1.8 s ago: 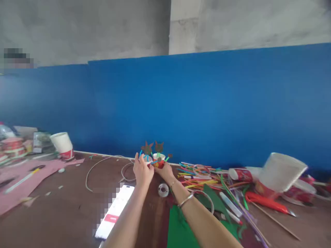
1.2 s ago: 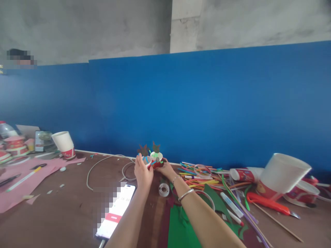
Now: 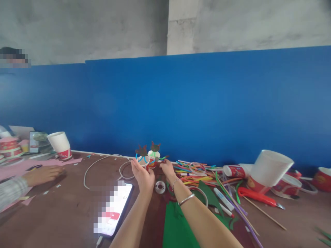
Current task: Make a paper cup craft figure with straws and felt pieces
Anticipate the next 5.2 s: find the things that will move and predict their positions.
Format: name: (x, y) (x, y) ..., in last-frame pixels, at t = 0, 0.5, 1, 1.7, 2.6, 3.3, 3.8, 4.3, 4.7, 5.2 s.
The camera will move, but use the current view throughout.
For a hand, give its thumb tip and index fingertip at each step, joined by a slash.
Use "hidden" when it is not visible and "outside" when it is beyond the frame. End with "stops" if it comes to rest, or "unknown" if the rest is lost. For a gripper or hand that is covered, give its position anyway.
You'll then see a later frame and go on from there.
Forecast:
red and white paper cup: hidden hidden hidden (269, 157) (181, 193) (182, 189) (188, 194) (176, 188) (175, 187) (187, 192)
black-handled scissors: hidden hidden hidden hidden hidden hidden (201, 210) (204, 208) (212, 197) (218, 195)
large thin tape roll: (197, 199) (197, 199) (197, 199) (197, 199) (197, 199) (197, 199) (201, 206) (212, 207) stops
left hand: (148, 168)/(134, 157) (187, 214)/(186, 193) (186, 219)/(187, 198) (185, 218)/(186, 199) (190, 199)/(178, 185) (186, 191)/(179, 183) (190, 194)/(182, 187) (180, 188)/(171, 182) (178, 186)/(170, 180) (187, 192)/(182, 184)
right hand: (160, 166)/(159, 160) (198, 209)/(192, 202) (245, 169)/(237, 169) (279, 161)/(272, 162) (220, 202)/(213, 198) (212, 207)/(208, 207) (207, 211)/(200, 207) (211, 211)/(208, 212) (215, 203)/(216, 210) (225, 203)/(220, 205)

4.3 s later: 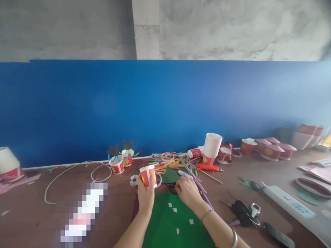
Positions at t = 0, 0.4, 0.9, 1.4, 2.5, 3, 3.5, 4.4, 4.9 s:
red and white paper cup: (148, 176) (147, 176) (157, 177) (155, 179) (164, 179) (158, 180) (150, 179) (153, 179) (153, 179)
black-handled scissors: (173, 187) (177, 176) (179, 172) (179, 181) (176, 185) (171, 184) (175, 194) (176, 193) (178, 189)
left hand: (151, 175)/(144, 173) (149, 174)/(143, 172) (156, 177)/(154, 172) (157, 178)/(155, 172) (167, 190)/(157, 170) (160, 184)/(156, 172) (150, 179)/(149, 180) (153, 181)/(153, 181) (154, 181)/(154, 182)
right hand: (178, 187)/(176, 189) (179, 180)/(180, 185) (184, 177)/(181, 180) (178, 187)/(175, 180) (169, 188)/(171, 179) (169, 192)/(166, 182) (175, 190)/(171, 201) (174, 189)/(171, 201) (176, 182)/(172, 197)

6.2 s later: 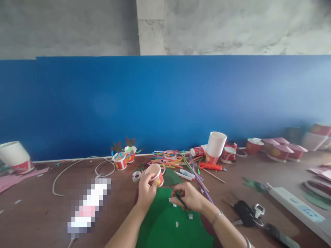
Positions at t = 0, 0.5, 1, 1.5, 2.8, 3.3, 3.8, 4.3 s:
red and white paper cup: (156, 175) (157, 175) (157, 175) (155, 173) (158, 170) (158, 170) (159, 169) (156, 168)
right hand: (169, 201)/(174, 202) (173, 193)/(175, 198) (176, 186)/(176, 195) (172, 193)/(177, 198) (170, 189)/(170, 196) (165, 201)/(170, 195) (165, 194)/(170, 194) (166, 195)/(172, 192)

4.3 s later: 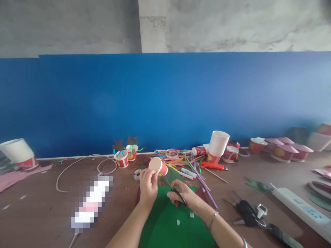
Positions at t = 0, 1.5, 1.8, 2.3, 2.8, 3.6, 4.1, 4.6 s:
red and white paper cup: (158, 167) (158, 169) (158, 172) (156, 170) (153, 171) (172, 177) (175, 173) (168, 178)
black-handled scissors: (175, 192) hidden (183, 189) (181, 189) (173, 189) (186, 180) (181, 183) (181, 180)
left hand: (156, 174)/(158, 176) (159, 174)/(149, 163) (159, 173)/(152, 162) (154, 172)/(147, 162) (155, 169)/(147, 161) (169, 183)/(162, 168) (157, 176)/(158, 172) (161, 178)/(162, 173)

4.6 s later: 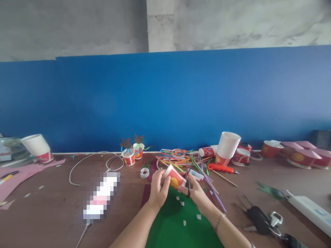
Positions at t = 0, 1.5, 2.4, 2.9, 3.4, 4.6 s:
red and white paper cup: (175, 178) (163, 171) stops
black-handled scissors: (188, 181) (183, 192) (182, 192) (182, 192) (182, 193) (179, 192)
left hand: (168, 177)/(169, 173) (164, 175)/(166, 174) (162, 175)/(164, 173) stops
right hand: (178, 187)/(180, 176) (182, 187)/(177, 198) (181, 188)/(177, 200) (180, 188)/(176, 198) stops

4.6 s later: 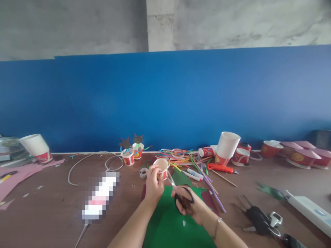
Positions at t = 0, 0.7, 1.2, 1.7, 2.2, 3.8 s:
right hand: (173, 188)/(173, 197) (174, 187)/(174, 197) (177, 183)/(175, 194) (176, 185)/(174, 194) (175, 186)/(174, 195) (170, 194)/(173, 197)

